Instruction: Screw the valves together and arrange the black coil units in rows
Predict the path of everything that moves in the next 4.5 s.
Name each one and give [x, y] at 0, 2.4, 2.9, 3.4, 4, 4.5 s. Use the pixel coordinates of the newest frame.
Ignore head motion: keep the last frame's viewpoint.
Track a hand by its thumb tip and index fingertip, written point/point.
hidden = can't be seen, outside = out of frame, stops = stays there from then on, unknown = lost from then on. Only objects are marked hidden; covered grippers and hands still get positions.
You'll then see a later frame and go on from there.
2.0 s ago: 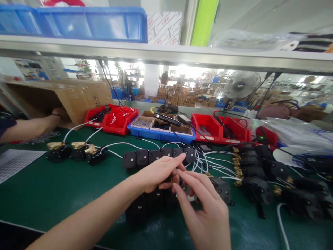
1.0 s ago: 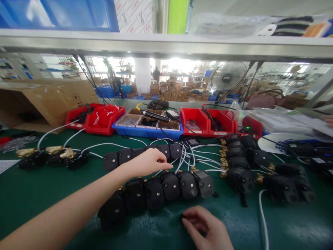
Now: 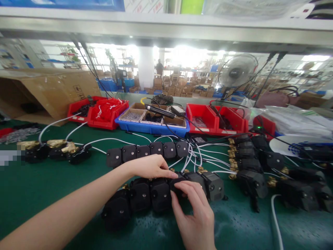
small black rubber piece: hidden hidden hidden [211, 216] [193, 185] [193, 185]
left hand: [182, 177]/[161, 182] [219, 162]/[204, 184] [245, 167]/[206, 182] [200, 169]/[181, 168] [202, 179]/[180, 178] [205, 179]/[180, 177]

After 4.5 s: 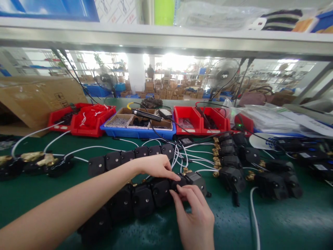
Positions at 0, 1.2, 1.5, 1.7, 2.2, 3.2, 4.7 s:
left hand: [185, 181]/[163, 180] [184, 181]/[164, 181] [185, 181]/[164, 181] [184, 181]/[164, 182] [183, 181]/[165, 182] [184, 181]/[163, 181] [202, 178]/[184, 179]
right hand: [176, 190]/[173, 193] [171, 190]/[172, 200] [177, 194]/[174, 187] [179, 192]/[174, 187] [175, 190]/[175, 196] [167, 185]/[176, 190] [216, 212]/[208, 205]

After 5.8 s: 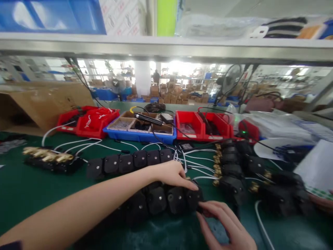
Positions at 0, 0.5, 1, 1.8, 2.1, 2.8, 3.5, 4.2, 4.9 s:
small black rubber piece: [200, 208] [191, 195] [191, 194] [191, 194] [192, 194] hidden hidden hidden hidden
handful of small black rubber pieces: hidden hidden hidden hidden hidden hidden [171, 172] [154, 150] hidden
small black rubber piece: hidden hidden hidden hidden hidden hidden hidden [169, 140] [162, 154]
left hand: [199, 191]/[178, 187] [200, 190]/[179, 188] [200, 189]/[179, 188] [199, 189]/[179, 188] [200, 189]/[179, 187] [201, 190]/[177, 184] [192, 142]/[190, 175] [173, 131]/[168, 151] [161, 147]/[152, 149]
right hand: [200, 211]/[198, 204] [194, 199]/[192, 198] [191, 198]/[191, 203] [190, 196]/[192, 204] [189, 196]/[190, 206] [192, 203]/[193, 192] [193, 181]/[186, 174] [169, 142]/[168, 143] [164, 158]/[159, 156]

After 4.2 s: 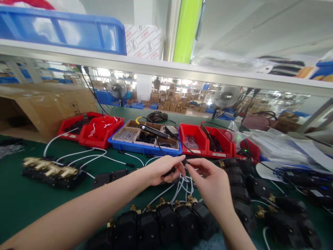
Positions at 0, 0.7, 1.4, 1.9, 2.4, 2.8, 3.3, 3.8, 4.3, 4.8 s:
handful of small black rubber pieces: [170, 172] hidden hidden hidden hidden hidden hidden hidden hidden [150, 164]
small black rubber piece: [185, 162] [171, 172] hidden hidden hidden hidden hidden hidden hidden hidden
left hand: [191, 155]/[184, 175] [171, 164]/[161, 166] [175, 169]/[162, 169] [173, 168]/[163, 170] [174, 168]/[164, 172] [174, 168]/[164, 172] [173, 169]/[164, 173] [170, 175]/[163, 170] [174, 150]/[169, 165] [168, 146]/[164, 166]
right hand: [185, 165]/[183, 165] [174, 176]/[168, 174] [173, 174]/[171, 176] [173, 176]/[170, 175] [172, 175]/[172, 174] [171, 175]/[174, 176] [170, 173]/[176, 180] [168, 176]/[176, 180] [172, 164]/[170, 158] [162, 160]/[158, 160]

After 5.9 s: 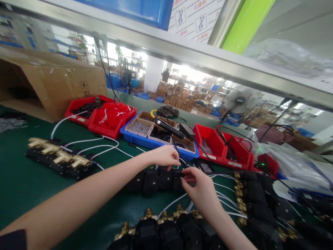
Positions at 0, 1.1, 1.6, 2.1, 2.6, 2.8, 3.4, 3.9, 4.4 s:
left hand: [180, 167]/[178, 170] [188, 156]/[173, 172] [180, 131]/[175, 155] [177, 150]/[170, 155] [164, 171]/[154, 171] [165, 170]/[154, 174] [165, 168]/[151, 172] [160, 171]/[157, 175] [160, 171]/[158, 175]
right hand: [184, 179]/[180, 176] [177, 179]/[179, 182] [167, 161]/[165, 163] [173, 154]/[172, 157] [166, 179]/[160, 179] [163, 178]/[159, 178] [163, 177]/[162, 179] [163, 177]/[158, 177] [162, 178]/[164, 180]

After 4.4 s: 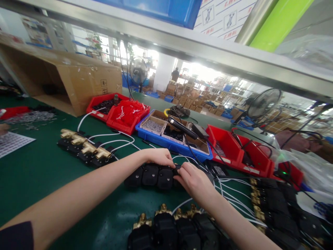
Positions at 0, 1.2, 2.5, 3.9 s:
left hand: [174, 168]/[172, 172] [177, 176]/[169, 173] [186, 143]/[178, 169] [162, 177]/[159, 174]
right hand: [176, 175]/[179, 178] [178, 176]/[178, 179] [170, 167]/[169, 171] [163, 178]/[164, 180]

